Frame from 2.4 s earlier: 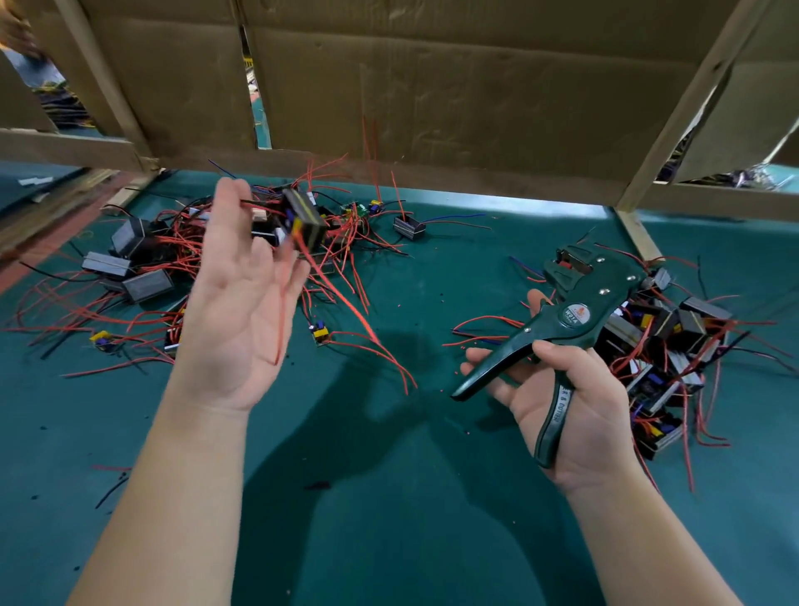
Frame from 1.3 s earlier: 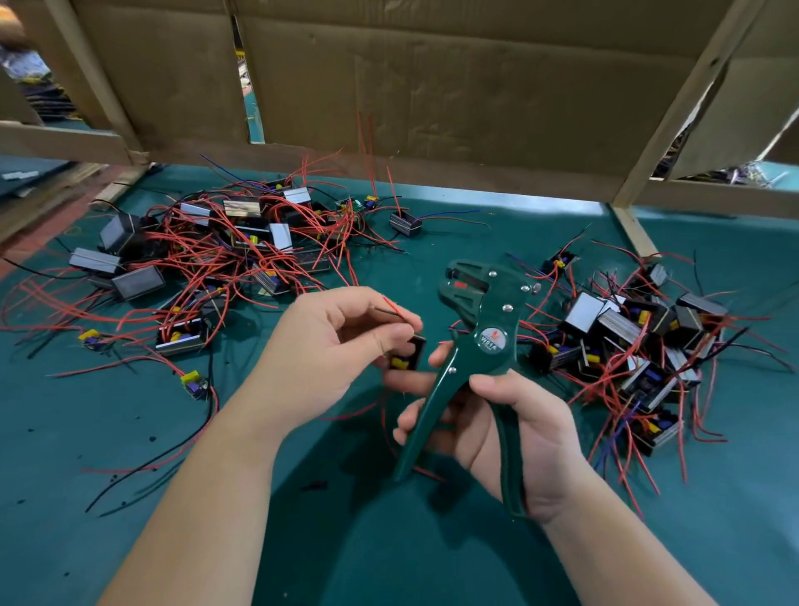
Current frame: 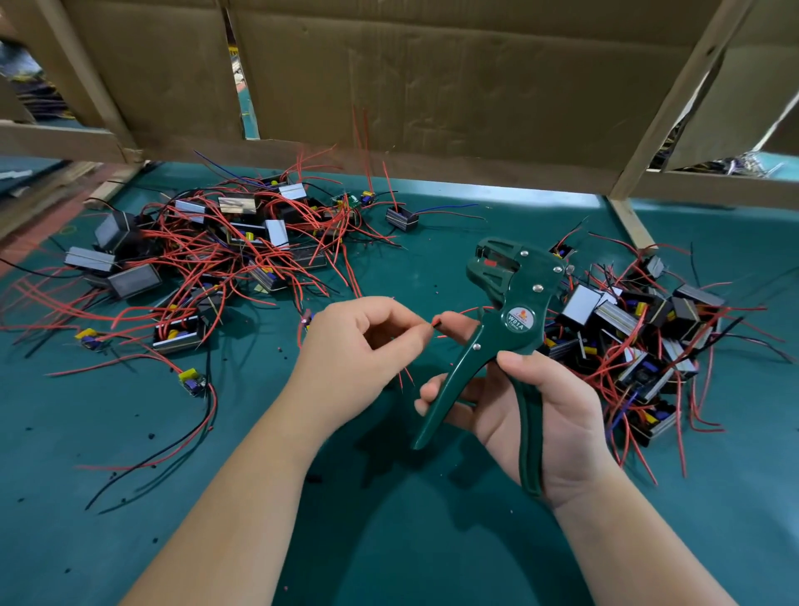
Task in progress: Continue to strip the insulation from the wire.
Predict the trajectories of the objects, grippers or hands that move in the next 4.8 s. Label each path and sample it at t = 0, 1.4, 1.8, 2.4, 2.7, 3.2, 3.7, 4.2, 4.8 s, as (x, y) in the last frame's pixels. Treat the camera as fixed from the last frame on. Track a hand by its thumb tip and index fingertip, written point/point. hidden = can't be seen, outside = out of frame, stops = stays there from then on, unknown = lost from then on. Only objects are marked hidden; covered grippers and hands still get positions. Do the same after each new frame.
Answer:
green wire stripper: (513, 325) (465, 362) (465, 365) (459, 369) (457, 373) (447, 367) (506, 336) (461, 354) (455, 362)
small black module with red and black wires: hidden (335, 392) (334, 395) (325, 398) (320, 397) (328, 387) (335, 377) (341, 368) (333, 375)
left hand: (428, 330)/(429, 337) (383, 320)/(379, 335) (381, 324)/(376, 340) (375, 328)/(362, 348) (374, 336)/(351, 347) (368, 320)/(367, 342) (357, 301)/(363, 318) (388, 309)/(391, 302) (383, 312)/(387, 317)
right hand: (492, 360)/(428, 322) (444, 418)/(414, 415) (437, 418)/(416, 420) (433, 423)/(410, 427) (435, 429)/(410, 430) (404, 391)/(407, 423) (479, 357)/(462, 380) (452, 394)/(404, 404) (437, 411)/(404, 413)

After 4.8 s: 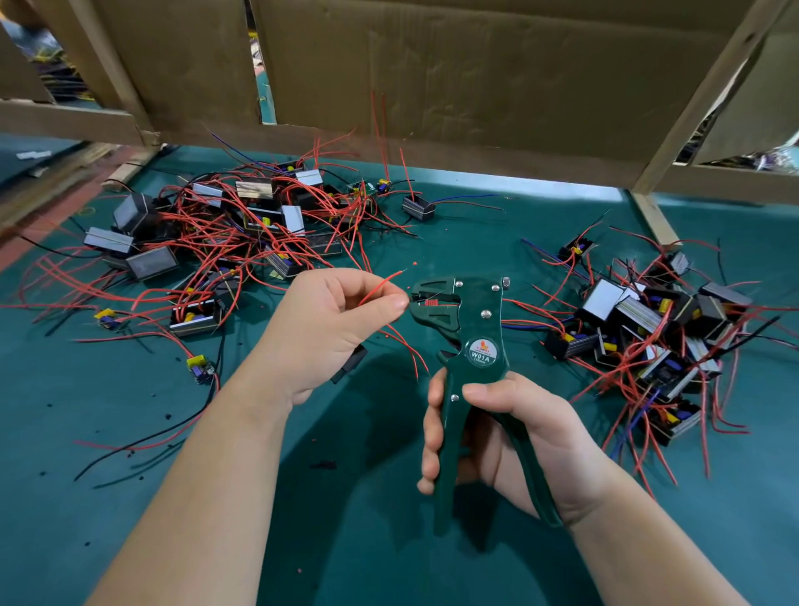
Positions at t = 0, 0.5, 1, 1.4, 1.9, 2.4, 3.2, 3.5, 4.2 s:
green wire stripper: (477, 352) (475, 355) (481, 353) (486, 353) (484, 356) (480, 358) (518, 331) (541, 321) (558, 312)
small black module with red and black wires: (350, 362) (359, 363) (359, 365) (358, 363) (357, 370) (347, 371) hidden hidden (382, 386)
left hand: (401, 301)/(406, 305) (404, 294)/(404, 304) (407, 291)/(410, 309) (417, 292)/(417, 301) (415, 292)/(402, 325) (409, 300)/(399, 323) (375, 276)/(387, 316) (411, 292)/(414, 335) (411, 293)/(422, 328)
right hand: (458, 402)/(422, 402) (457, 400)/(422, 400) (456, 398)/(427, 402) (466, 404)/(429, 400) (459, 406)/(431, 404) (454, 400)/(429, 412) (478, 364)/(465, 373) (507, 364)/(452, 323) (523, 342)/(483, 303)

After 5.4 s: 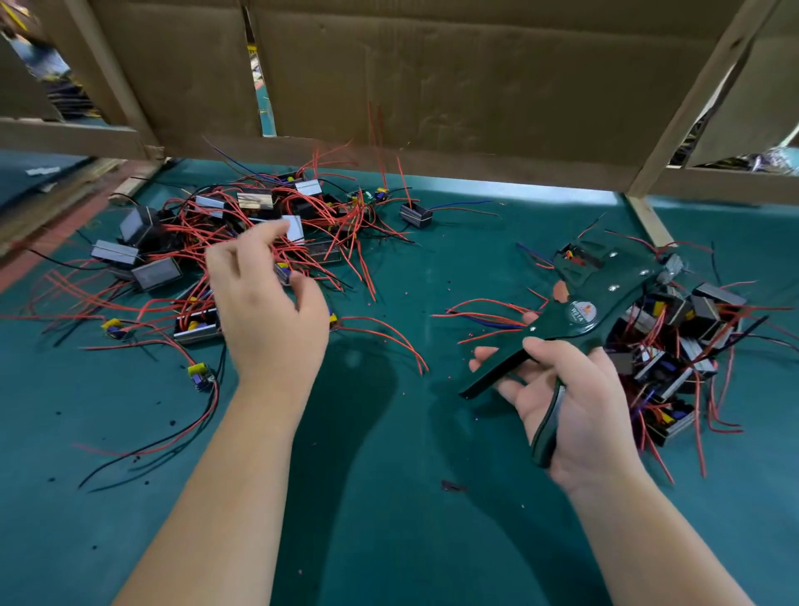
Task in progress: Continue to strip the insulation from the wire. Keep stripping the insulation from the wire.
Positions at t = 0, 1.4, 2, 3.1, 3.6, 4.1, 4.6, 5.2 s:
green wire stripper: (574, 317) (571, 309) (567, 309) (551, 312) (533, 316) (536, 316) (527, 318) (523, 321)
small black module with red and black wires: hidden (320, 283) (297, 271) (394, 303) (400, 314) (403, 314) (435, 356) (430, 346)
left hand: (288, 281)/(278, 227) (329, 302)/(300, 230) (324, 271)/(301, 254) (392, 278)/(392, 271) (405, 290)/(405, 283) (394, 288)/(416, 284) (443, 316)/(446, 346) (425, 298)/(443, 300)
right hand: (521, 346)/(525, 322) (583, 341)/(517, 298) (575, 340)/(508, 294) (547, 336)/(478, 306) (530, 345)/(460, 313) (531, 346)/(464, 313) (520, 364)/(449, 323) (491, 379)/(457, 338)

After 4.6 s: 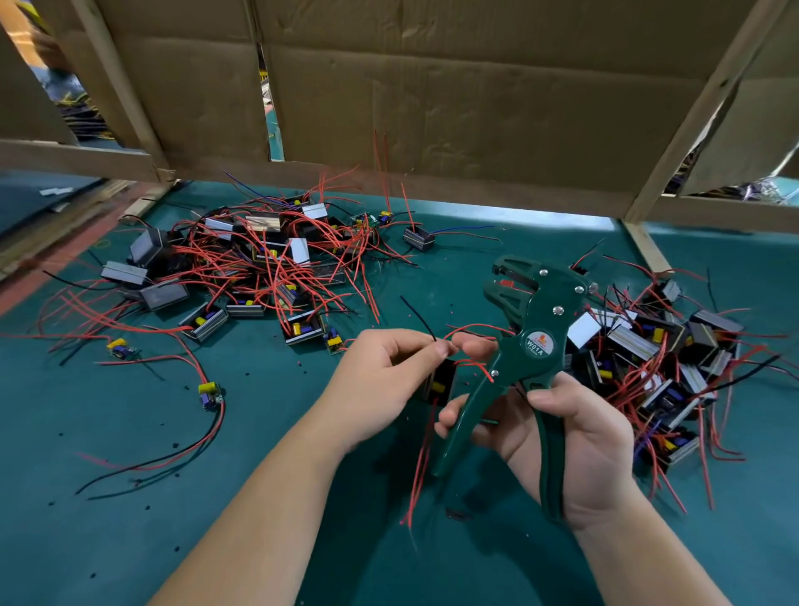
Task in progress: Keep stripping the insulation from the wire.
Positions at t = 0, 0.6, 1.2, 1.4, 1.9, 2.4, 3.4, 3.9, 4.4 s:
green wire stripper: (532, 347) (528, 350) (542, 340) (545, 339) (497, 368) (490, 378) (496, 386) (493, 371) (508, 362)
small black module with red and black wires: (439, 381) (434, 371) (454, 392) hidden hidden hidden (347, 389) (357, 377) hidden
left hand: (448, 341)/(450, 371) (429, 322)/(447, 325) (461, 348)/(475, 360) (446, 339)/(457, 367) (415, 308)/(422, 327) (418, 324)/(424, 327) (412, 344)/(417, 337) (381, 289)/(407, 320) (378, 305)/(397, 349)
right hand: (526, 393)/(455, 350) (497, 407)/(462, 365) (553, 383)/(456, 335) (541, 384)/(462, 334) (495, 412)/(425, 404) (487, 432)/(419, 417) (474, 408)/(445, 438) (459, 366)/(454, 422) (501, 360)/(489, 420)

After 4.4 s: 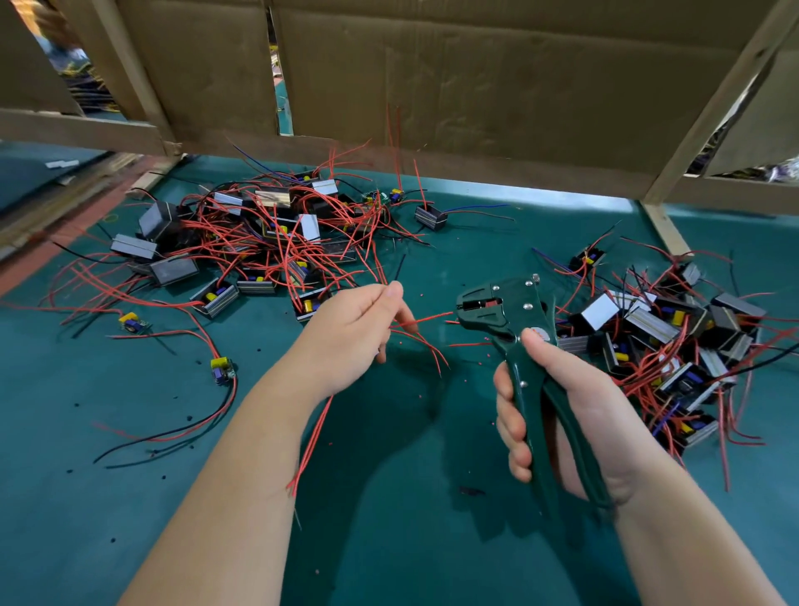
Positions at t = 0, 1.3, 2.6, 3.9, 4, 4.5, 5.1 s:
green wire stripper: (527, 340) (506, 360) (510, 360) (534, 333) (537, 331) (580, 318) (579, 321)
small black module with red and black wires: hidden hidden hidden hidden hidden (396, 358) (547, 285)
left hand: (392, 282)/(411, 327) (420, 303)/(421, 312) (422, 309)/(426, 315) (438, 309)/(434, 347) (447, 318)/(441, 354) (411, 302)/(438, 316) (368, 272)/(374, 250)
right hand: (520, 338)/(505, 398) (499, 402)/(451, 409) (503, 374)/(458, 416) (498, 362)/(464, 309) (505, 360)/(470, 305) (556, 349)/(500, 309) (530, 348)/(512, 325)

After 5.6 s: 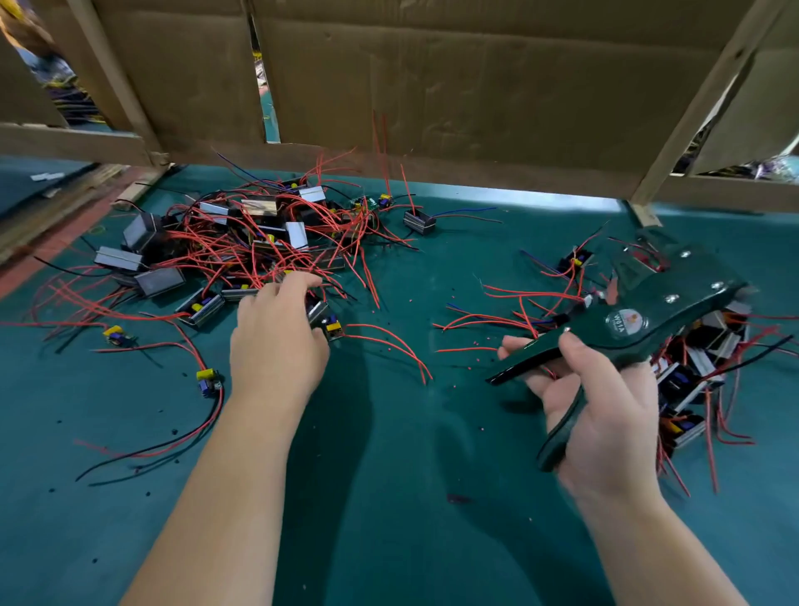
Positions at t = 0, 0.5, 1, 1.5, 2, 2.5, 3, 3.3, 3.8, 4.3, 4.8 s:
green wire stripper: (618, 327) (575, 329) (522, 339) (515, 336) (491, 346) (480, 359) (481, 365) (479, 369) (476, 368) (507, 345) (469, 362)
small black module with red and black wires: (315, 306) (367, 289) (412, 350) (421, 374) (386, 353) hidden hidden hidden hidden hidden hidden
left hand: (310, 326)/(312, 274) (392, 301)/(366, 259) (429, 351)/(443, 311) (426, 346)/(443, 349) (395, 286)/(410, 317) (409, 294)/(408, 321) (408, 301)/(396, 330) (406, 305)/(396, 334) (401, 302)/(399, 333) (400, 287)/(378, 317) (387, 293)/(386, 320)
right hand: (555, 342)/(561, 323) (528, 358)/(518, 301) (487, 377)/(452, 326) (485, 378)/(439, 325) (455, 394)/(423, 337) (457, 406)/(406, 386) (448, 404)/(421, 402) (449, 400)/(424, 410) (449, 370)/(423, 412) (495, 357)/(456, 374) (465, 400)/(410, 398)

